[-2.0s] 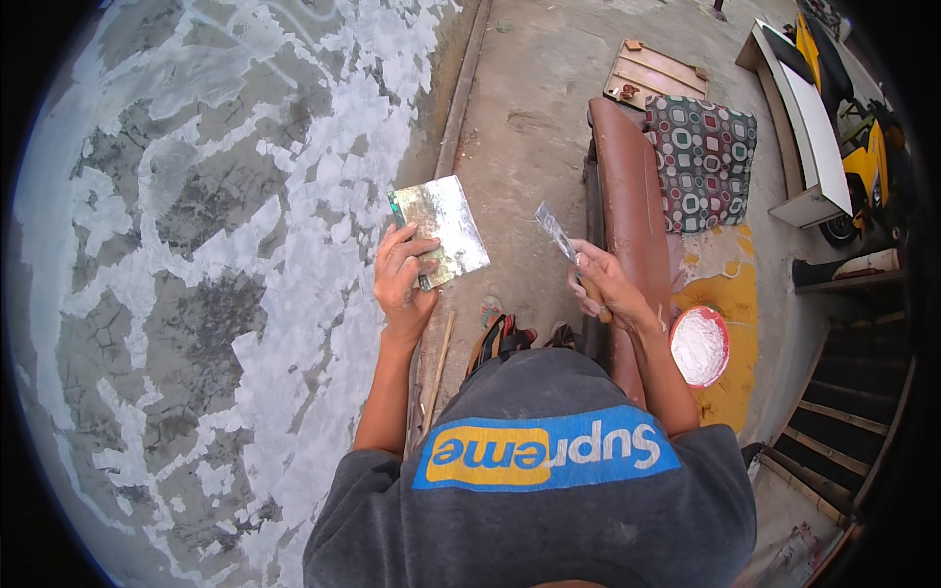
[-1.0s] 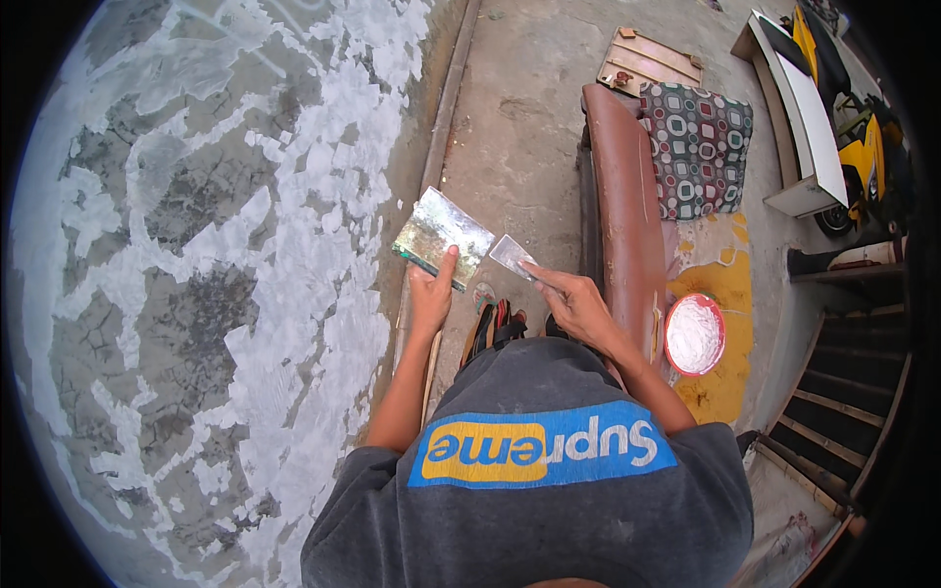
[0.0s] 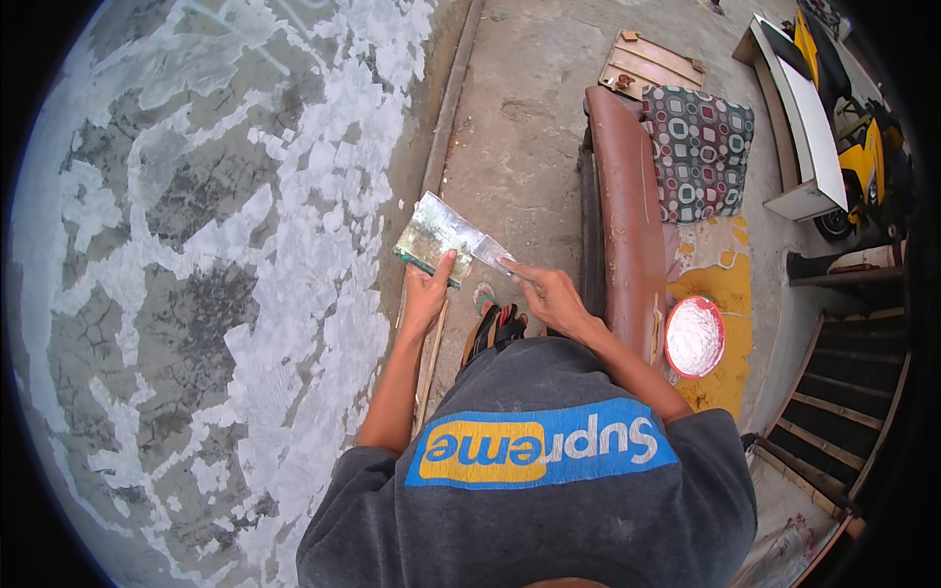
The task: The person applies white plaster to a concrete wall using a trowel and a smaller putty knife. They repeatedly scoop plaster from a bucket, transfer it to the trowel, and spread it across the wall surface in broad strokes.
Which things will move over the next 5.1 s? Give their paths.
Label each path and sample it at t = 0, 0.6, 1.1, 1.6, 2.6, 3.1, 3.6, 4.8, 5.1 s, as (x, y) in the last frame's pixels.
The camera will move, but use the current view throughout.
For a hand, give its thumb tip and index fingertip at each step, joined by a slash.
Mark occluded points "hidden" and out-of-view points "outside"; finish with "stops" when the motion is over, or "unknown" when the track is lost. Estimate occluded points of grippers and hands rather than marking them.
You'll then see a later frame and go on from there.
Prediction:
wide rectangular metal trowel with green grip: (438, 238) (443, 241) (470, 247) (472, 242) (388, 272) (405, 335) (434, 320) (489, 278) (580, 228)
small putty knife with yellow handle: (507, 265) (500, 256) (498, 236) (497, 228) (459, 219) (674, 306) (680, 360) (701, 340) (694, 252)
left hand: (451, 250)/(450, 246) (464, 256)/(463, 247) (475, 257)/(475, 251) (482, 254)/(479, 245) (394, 289)/(391, 290) (405, 339)/(404, 339) (434, 324)/(434, 318) (491, 282)/(469, 253) (573, 226)/(564, 202)
right hand: (521, 281)/(503, 259) (518, 269)/(501, 248) (514, 258)/(497, 237) (508, 245)/(492, 225) (476, 244)/(472, 207) (673, 323)/(674, 316) (685, 361)/(680, 364) (704, 338)/(697, 339) (701, 255)/(691, 250)

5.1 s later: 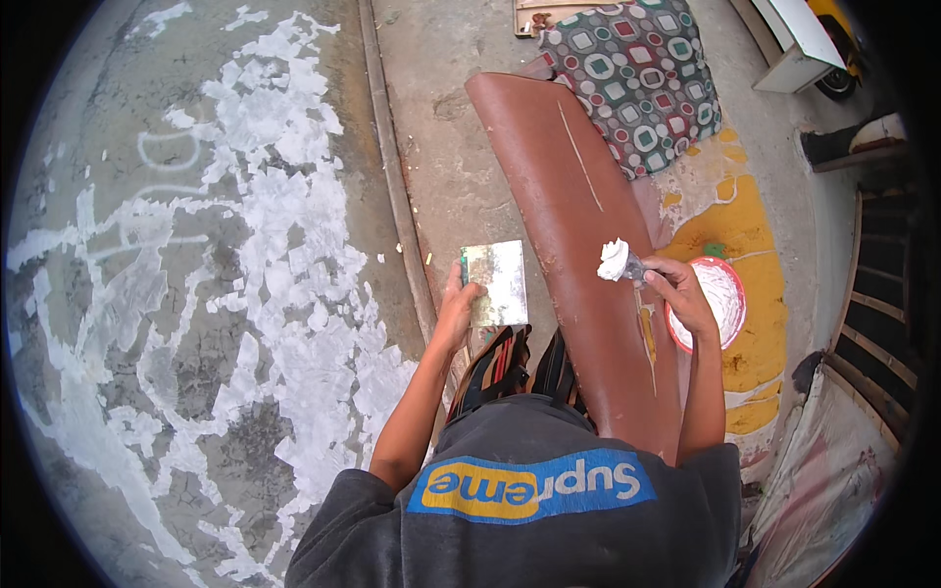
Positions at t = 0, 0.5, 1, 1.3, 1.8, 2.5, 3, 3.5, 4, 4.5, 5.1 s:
wide rectangular metal trowel with green grip: (494, 284) (341, 232) (278, 162) (271, 122) (259, 97) (285, 140) (267, 153) (236, 150) (237, 125) (196, 136) (204, 137)
small putty knife with yellow handle: (637, 269) (347, 210) (270, 139) (267, 90) (266, 68) (266, 163) (252, 181) (249, 173) (301, 227) (305, 264) (303, 278)
left hand: (479, 293)/(470, 258) (321, 238)/(332, 209) (264, 168)/(276, 148) (258, 130)/(272, 117) (246, 107)/(256, 97) (269, 151)/(276, 151) (257, 166)/(264, 165) (237, 164)/(243, 164) (294, 220)/(296, 216) (302, 258)/(304, 253) (301, 268)/(304, 264)
right hand: (646, 273)/(634, 266) (384, 219)/(343, 213) (297, 132)/(261, 139) (290, 74)/(260, 88) (266, 63)/(275, 68) (296, 147)/(286, 144) (272, 155)/(271, 155) (239, 144)/(242, 150) (237, 129)/(241, 130) (199, 144)/(196, 131) (204, 140)/(210, 139)

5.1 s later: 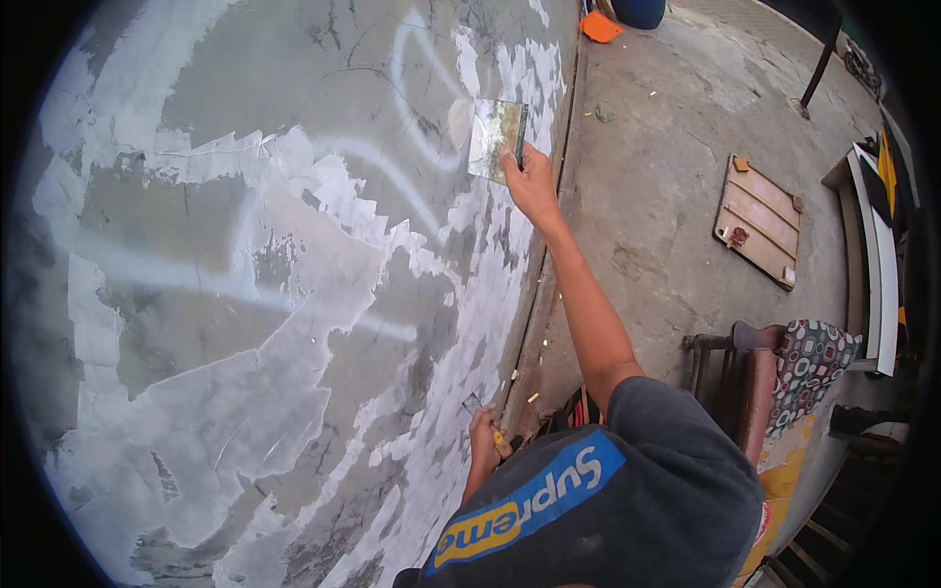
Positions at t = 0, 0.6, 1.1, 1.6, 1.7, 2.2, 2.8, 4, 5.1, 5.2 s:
wide rectangular metal trowel with green grip: (497, 141) (459, 146) (449, 150) (478, 128) (463, 143) (499, 118) (505, 119) (448, 192) (451, 198) (433, 214)
small putty knife with yellow handle: (488, 426) (486, 433) (493, 433) (511, 420) (512, 427) (515, 429) (521, 416) (507, 430) (507, 438) (506, 438)
left hand: (489, 412)/(493, 407) (491, 421)/(494, 416) (496, 418)/(500, 413) (512, 409)/(517, 404) (515, 415)/(519, 410) (516, 418)/(521, 412) (526, 407)/(530, 401) (511, 421)/(516, 415) (510, 428)/(515, 423) (509, 430)/(514, 424)
right hand: (497, 149)/(498, 152) (464, 170)/(466, 166) (456, 190)/(452, 153) (493, 147)/(478, 122) (483, 169)/(466, 141) (498, 142)/(496, 112) (511, 131)/(509, 129) (460, 205)/(452, 178) (459, 222)/(456, 189) (443, 243)/(437, 211)

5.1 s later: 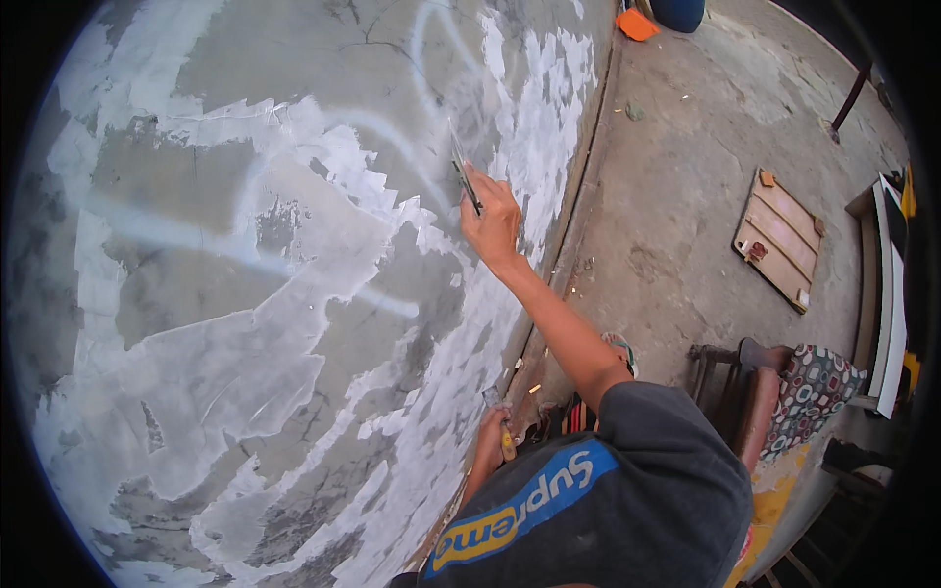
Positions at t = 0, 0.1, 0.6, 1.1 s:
wide rectangular metal trowel with green grip: (463, 173) (444, 188) (490, 145) (456, 228)
right hand: (470, 199)/(468, 165) (452, 218)/(447, 186) (502, 172)/(499, 154) (492, 243)/(469, 222)

